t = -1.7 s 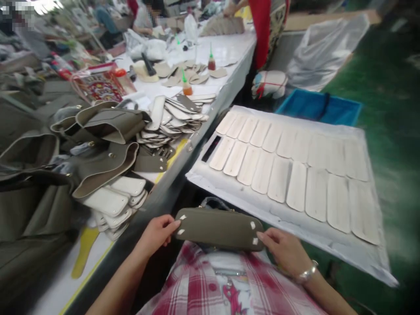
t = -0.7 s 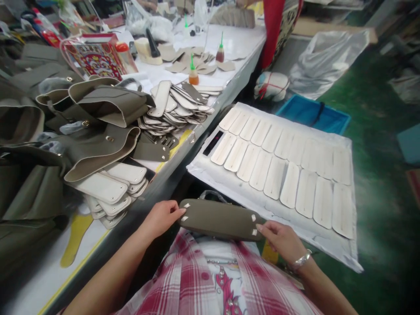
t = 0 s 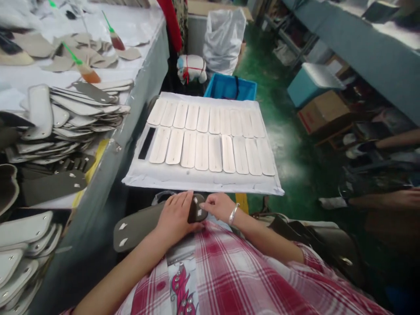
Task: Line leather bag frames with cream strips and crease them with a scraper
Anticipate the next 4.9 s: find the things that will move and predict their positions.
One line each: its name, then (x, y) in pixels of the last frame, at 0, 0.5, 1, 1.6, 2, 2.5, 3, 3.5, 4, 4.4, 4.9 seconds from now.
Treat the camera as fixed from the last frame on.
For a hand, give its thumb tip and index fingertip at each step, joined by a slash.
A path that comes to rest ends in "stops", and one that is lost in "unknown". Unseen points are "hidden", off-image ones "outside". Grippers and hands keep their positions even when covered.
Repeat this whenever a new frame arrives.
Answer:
olive leather bag with studded oblong base: (159, 223) (163, 222) (164, 220) (162, 220) (162, 221) (162, 220) (165, 218) (157, 220) (149, 220) (147, 222) (146, 220)
left hand: (201, 224)/(194, 193) (204, 219)/(197, 195) (204, 217)/(197, 194) (201, 221)/(196, 194) (202, 219)/(198, 195) (202, 220)/(201, 203) (159, 227)/(149, 215) (110, 233)/(109, 242) (107, 236)/(107, 243) (107, 238)/(104, 236) (106, 234)/(114, 223)
right hand: (201, 205)/(207, 211) (202, 206)/(208, 211) (203, 205)/(209, 210) (201, 206)/(210, 208) (201, 207)/(210, 211) (201, 207)/(211, 210) (197, 203)/(204, 194) (125, 249)/(120, 216) (124, 248)/(120, 217) (122, 249)/(117, 219) (118, 249)/(117, 218)

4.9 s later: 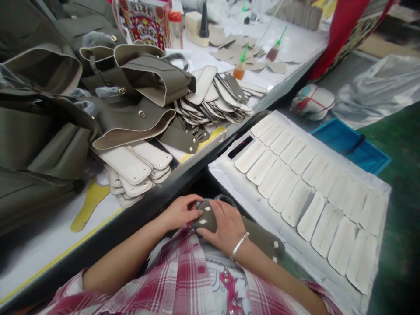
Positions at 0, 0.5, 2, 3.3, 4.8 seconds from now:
left hand: (203, 212)/(206, 204) (209, 214)/(207, 204) (206, 215)/(196, 209) (206, 215)/(211, 199) (226, 242)/(236, 217)
right hand: (200, 229)/(209, 202) (199, 230)/(209, 202) (200, 234)/(210, 203) (219, 240)/(226, 212) (235, 248)/(240, 219)

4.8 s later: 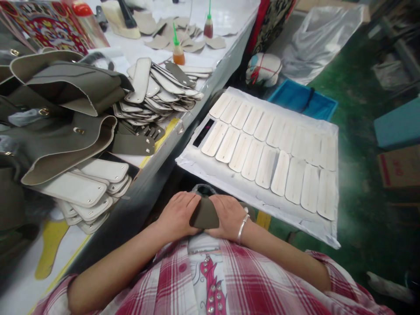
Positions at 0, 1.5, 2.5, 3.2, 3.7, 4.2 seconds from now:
left hand: (199, 226)/(202, 199) (192, 204)/(194, 200) (205, 235)/(205, 200) (190, 217)/(190, 195) (179, 205)/(180, 197) (173, 201)/(177, 197)
right hand: (208, 228)/(208, 200) (199, 214)/(206, 201) (232, 220)/(233, 204) (228, 211)/(231, 197) (182, 201)/(189, 197) (173, 196)/(180, 195)

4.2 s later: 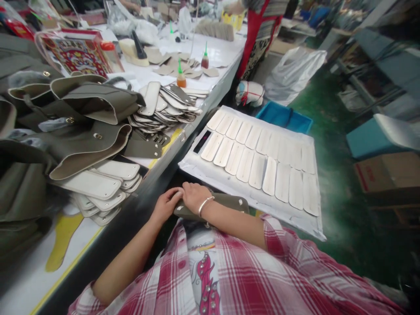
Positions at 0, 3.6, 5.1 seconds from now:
olive leather bag with studded oblong base: (211, 208) (137, 227) (197, 248)
left hand: (181, 192)/(183, 191) (106, 217)/(109, 189) unknown
right hand: (180, 188)/(185, 189) (123, 256)/(134, 196) (198, 238)/(202, 233)

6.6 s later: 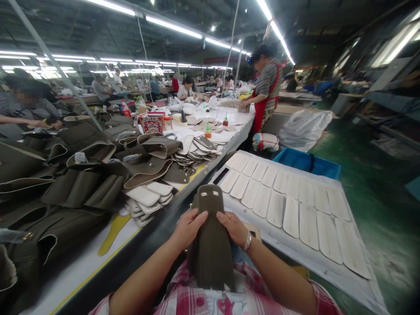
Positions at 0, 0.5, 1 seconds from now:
right hand: (218, 213)/(211, 220) (218, 203)/(222, 211) (217, 232)/(224, 238)

